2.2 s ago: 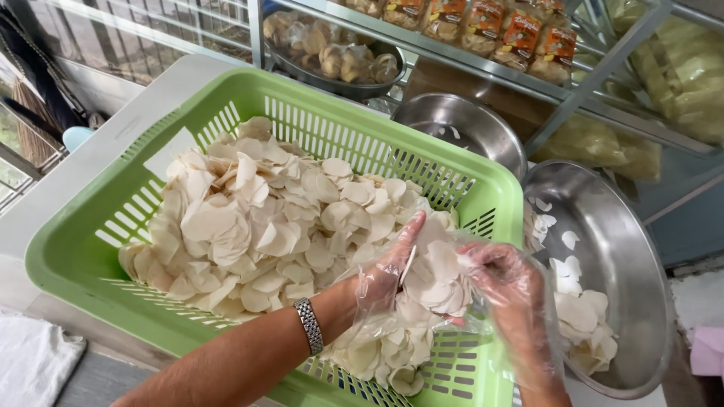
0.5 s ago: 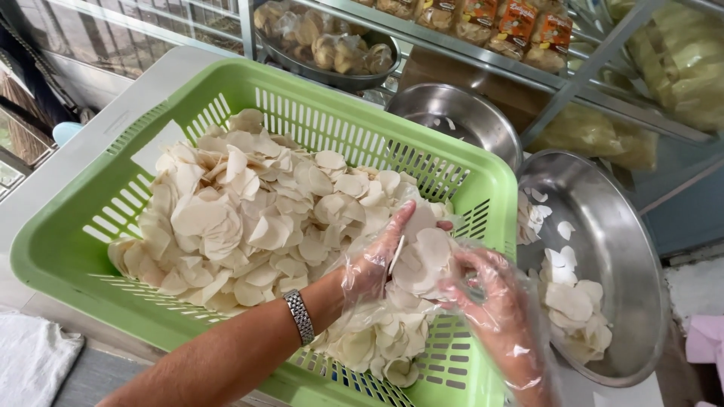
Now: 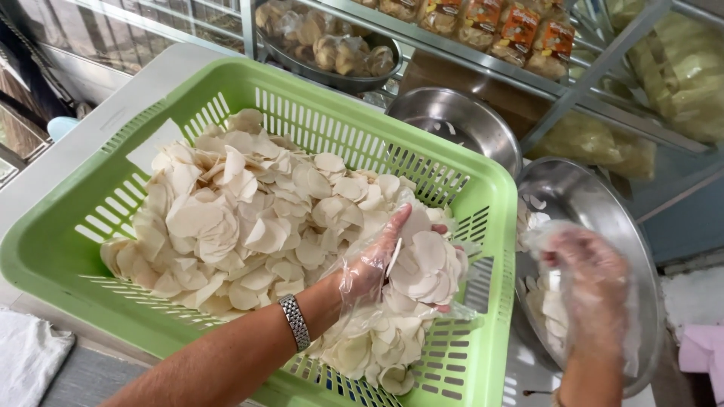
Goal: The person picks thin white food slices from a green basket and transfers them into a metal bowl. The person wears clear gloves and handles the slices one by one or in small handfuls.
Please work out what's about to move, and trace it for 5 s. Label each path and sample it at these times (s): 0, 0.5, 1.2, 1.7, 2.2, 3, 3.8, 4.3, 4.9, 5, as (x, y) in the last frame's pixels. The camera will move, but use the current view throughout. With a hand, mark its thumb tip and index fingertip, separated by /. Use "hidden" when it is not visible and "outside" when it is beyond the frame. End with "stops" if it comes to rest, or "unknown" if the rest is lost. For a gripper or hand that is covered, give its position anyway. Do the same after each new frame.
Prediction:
handful of white slices: (428, 267) (432, 255) (434, 269) (441, 263) (426, 239) (427, 245) (424, 245) (440, 254) (440, 249) (436, 247)
notched white slice: hidden hidden (439, 278) (613, 275) (568, 302) hidden hidden hidden hidden hidden
round white slice: hidden hidden hidden hidden hidden hidden (416, 247) (442, 262) (447, 259) (445, 253)
left hand: (406, 204)/(448, 233) (411, 195)/(451, 223) (427, 202)/(452, 244) (426, 200)/(468, 228) (420, 195)/(462, 220) (418, 195)/(450, 221) (394, 185)/(437, 203) (424, 188)/(477, 235) (426, 198)/(465, 224) (419, 193)/(457, 217)
right hand: (560, 242)/(549, 238) (615, 199)/(611, 200) (467, 259)/(464, 241) (625, 278)/(629, 272) (437, 273)/(441, 243) (426, 272)/(428, 261) (515, 123)/(512, 133) (451, 292)/(451, 243) (463, 288)/(463, 267) (466, 286)/(460, 260)

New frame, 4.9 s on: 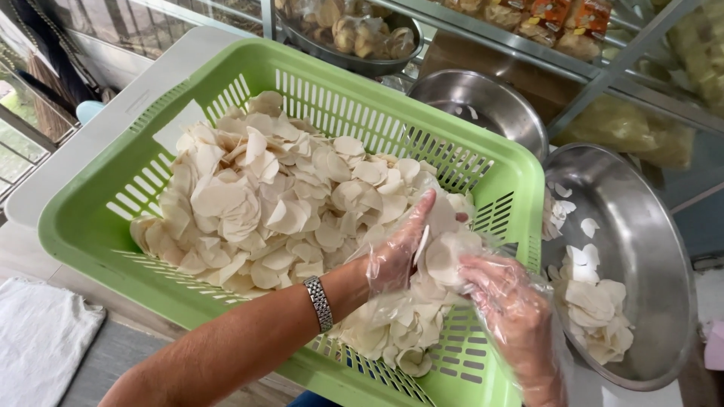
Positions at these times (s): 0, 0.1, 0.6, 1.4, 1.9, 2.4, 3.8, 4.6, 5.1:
handful of white slices: (443, 246) (439, 244) (448, 252) (455, 256) (450, 250) (448, 256) (446, 254) (450, 260) (434, 263)
small white slice: hidden hidden hidden hidden hidden hidden (467, 265) (627, 311) hidden
right hand: (467, 288)/(467, 266) (470, 286)/(464, 259) (470, 276)/(472, 257) (615, 278)/(626, 275) (454, 282)/(461, 256) (442, 292)/(460, 254) (490, 271)/(493, 249) (658, 310)/(655, 317) (461, 300)/(464, 257)

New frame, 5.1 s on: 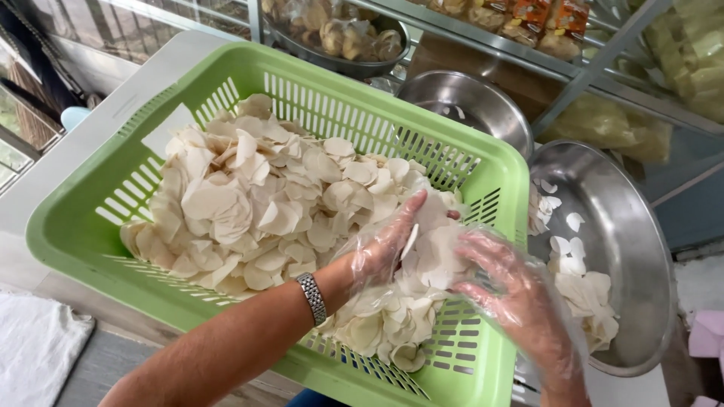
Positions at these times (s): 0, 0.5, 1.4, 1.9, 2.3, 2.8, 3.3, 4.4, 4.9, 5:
thin white slice: hidden hidden (439, 252) (437, 249) (447, 247) (568, 255) (585, 294) hidden hidden hidden
large oval white slice: hidden hidden hidden hidden hidden hidden hidden (462, 251) (600, 282) (547, 261)
left hand: (422, 189)/(456, 219) (430, 196)/(463, 229) (411, 184)/(447, 214) (412, 187)/(450, 213) (417, 187)/(453, 215) (420, 187)/(458, 214) (414, 189)/(448, 215) (425, 195)/(457, 223) (421, 194)/(455, 223) (425, 197)/(456, 239)
right hand: (460, 286)/(461, 245) (455, 291)/(456, 249) (592, 269)/(608, 265) (451, 283)/(451, 256) (471, 279)/(465, 269) (575, 258)/(585, 248) (617, 286)/(618, 302) (484, 264)/(481, 258) (624, 283)/(631, 277) (576, 257)/(574, 248)

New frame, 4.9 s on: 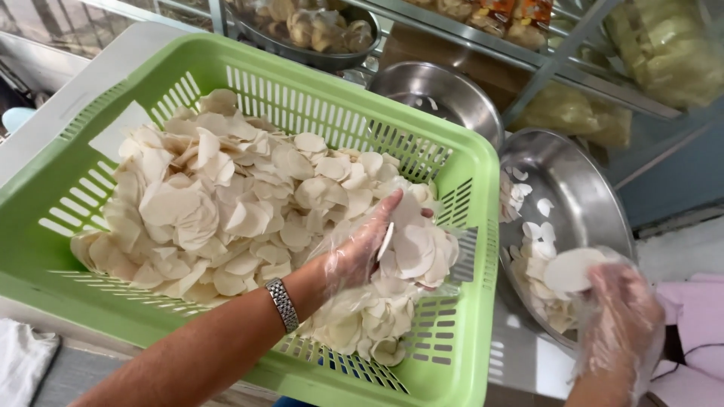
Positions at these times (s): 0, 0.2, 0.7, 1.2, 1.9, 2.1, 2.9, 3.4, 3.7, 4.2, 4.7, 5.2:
handful of white slices: (419, 246) (420, 253) (418, 254) (416, 246) (408, 253) (408, 249) (407, 239) (402, 254) (404, 255) (406, 257) (406, 241) (403, 240)
large oval white slice: (572, 269) (522, 252) (526, 244) hidden hidden hidden hidden hidden hidden hidden hidden hidden
round white slice: hidden hidden hidden hidden hidden hidden hidden hidden (410, 257) (418, 256) (578, 198) (596, 269)
left hand: (397, 190)/(432, 218) (400, 193)/(433, 234) (403, 191)/(433, 219) (395, 184)/(431, 212) (403, 193)/(438, 219) (400, 190)/(438, 215) (380, 180)/(420, 201) (394, 187)/(402, 217) (392, 189)/(394, 205) (399, 191)/(435, 219) (383, 181)/(420, 205) (376, 180)/(416, 200)
right hand: (594, 269)/(601, 263) (549, 246)/(547, 238) (554, 225)/(557, 226) (570, 242)/(578, 234) (435, 268)/(436, 255) (432, 270)/(432, 256) (475, 119)/(470, 131) (408, 261)/(408, 222) (422, 247)/(427, 228) (432, 247)/(437, 238) (592, 202)/(590, 209) (608, 273)/(620, 265)

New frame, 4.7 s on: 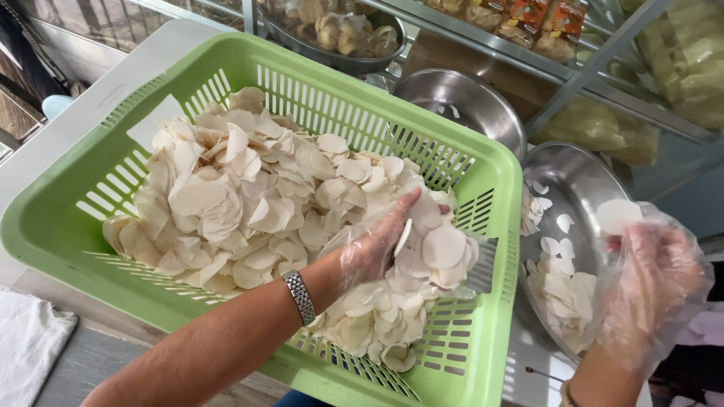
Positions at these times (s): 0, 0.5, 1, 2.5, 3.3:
handful of white slices: (436, 249) (433, 248) (426, 250) (432, 258) (424, 269)
round white slice: (619, 216) (624, 289) hidden hidden hidden
round white slice: (443, 245) (439, 244) (441, 251) (536, 138) hidden
left hand: (417, 187)/(450, 213) (411, 186)/(446, 208) (420, 188)/(451, 215) (413, 195)/(446, 219) (430, 205)/(461, 231)
right hand: (634, 221)/(631, 229) (637, 294)/(650, 287) (447, 280)/(453, 243) (562, 134)/(570, 133) (445, 285)/(448, 258)

